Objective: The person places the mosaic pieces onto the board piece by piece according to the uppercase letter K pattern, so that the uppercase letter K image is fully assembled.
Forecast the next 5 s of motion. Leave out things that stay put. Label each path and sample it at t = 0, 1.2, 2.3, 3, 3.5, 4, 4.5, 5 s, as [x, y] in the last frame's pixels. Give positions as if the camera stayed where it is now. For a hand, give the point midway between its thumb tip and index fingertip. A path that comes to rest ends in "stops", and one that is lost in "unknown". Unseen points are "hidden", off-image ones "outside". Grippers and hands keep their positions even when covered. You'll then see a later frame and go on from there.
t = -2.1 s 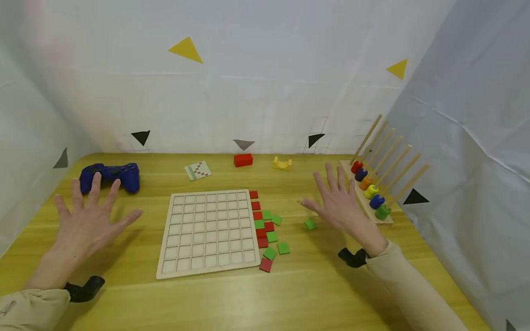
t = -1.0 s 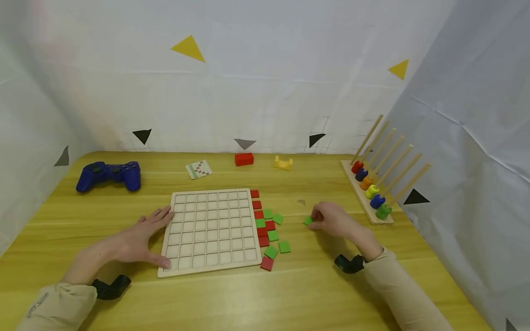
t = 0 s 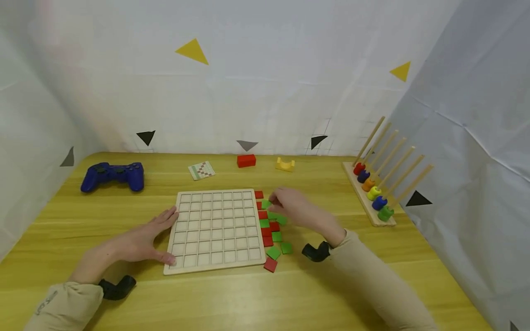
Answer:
green square mosaic tile: [266, 204] [196, 196] stops
right hand: [275, 208] [205, 199] [202, 197] [201, 197] [205, 192] [228, 195] [263, 205] [291, 212]

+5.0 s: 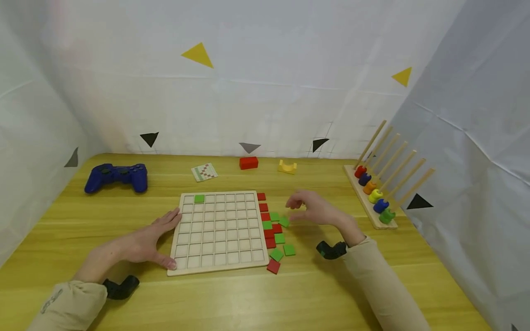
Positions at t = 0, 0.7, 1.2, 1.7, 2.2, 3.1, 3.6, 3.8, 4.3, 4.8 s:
green square mosaic tile: [285, 222] [285, 220] [287, 219] [287, 218] [287, 218] [286, 216] [273, 212] [264, 211] [247, 211] [227, 210]
right hand: [294, 213] [291, 222] [295, 221] [295, 221] [295, 220] [294, 219] [282, 217] [273, 214] [256, 214] [237, 213]

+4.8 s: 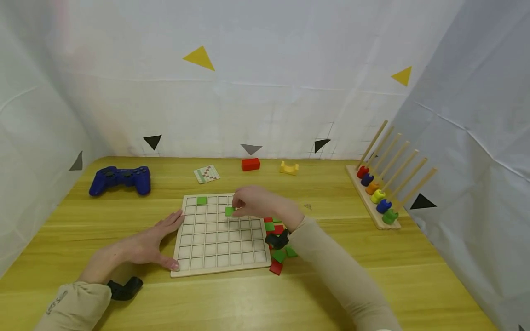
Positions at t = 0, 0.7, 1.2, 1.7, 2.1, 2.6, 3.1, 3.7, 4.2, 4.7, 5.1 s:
green square mosaic tile: [229, 211] [207, 210] [201, 209] stops
right hand: [239, 214] [217, 212] [211, 211] [209, 212] [209, 211] [208, 210] [208, 209] [214, 208] [245, 209] [276, 213] [284, 214]

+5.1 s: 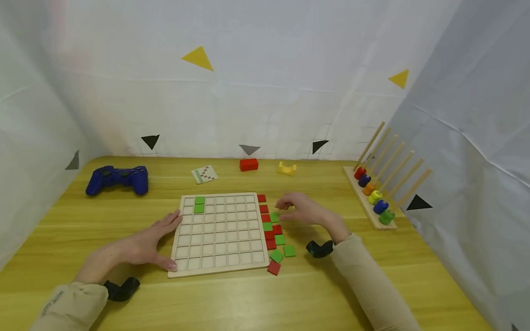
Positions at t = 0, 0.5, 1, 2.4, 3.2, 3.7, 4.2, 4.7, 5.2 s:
green square mosaic tile: [275, 217] [274, 218] [274, 218] [274, 214] [267, 207] [231, 199] [200, 199] [196, 211] [197, 218]
right hand: [282, 214] [281, 219] [280, 219] [281, 215] [275, 210] [238, 203] [208, 203] [203, 212] [204, 219]

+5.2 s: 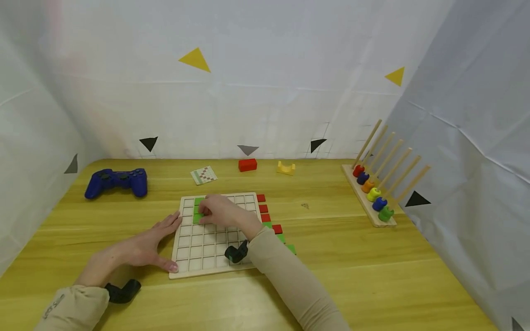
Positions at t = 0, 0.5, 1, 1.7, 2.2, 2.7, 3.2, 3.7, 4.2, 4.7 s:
right hand: [204, 219] [203, 219] [204, 220] [219, 211] [261, 213] [276, 222] stops

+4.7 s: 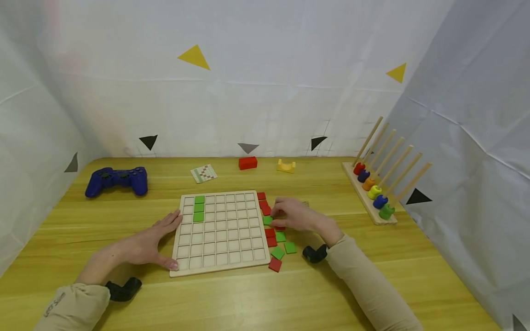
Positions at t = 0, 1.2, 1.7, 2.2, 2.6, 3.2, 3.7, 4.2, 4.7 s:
green square mosaic tile: [267, 221] [258, 213] [223, 211] [199, 214] [197, 221] [197, 226] stops
right hand: [276, 223] [268, 216] [234, 214] [209, 218] [208, 223] [207, 228] stops

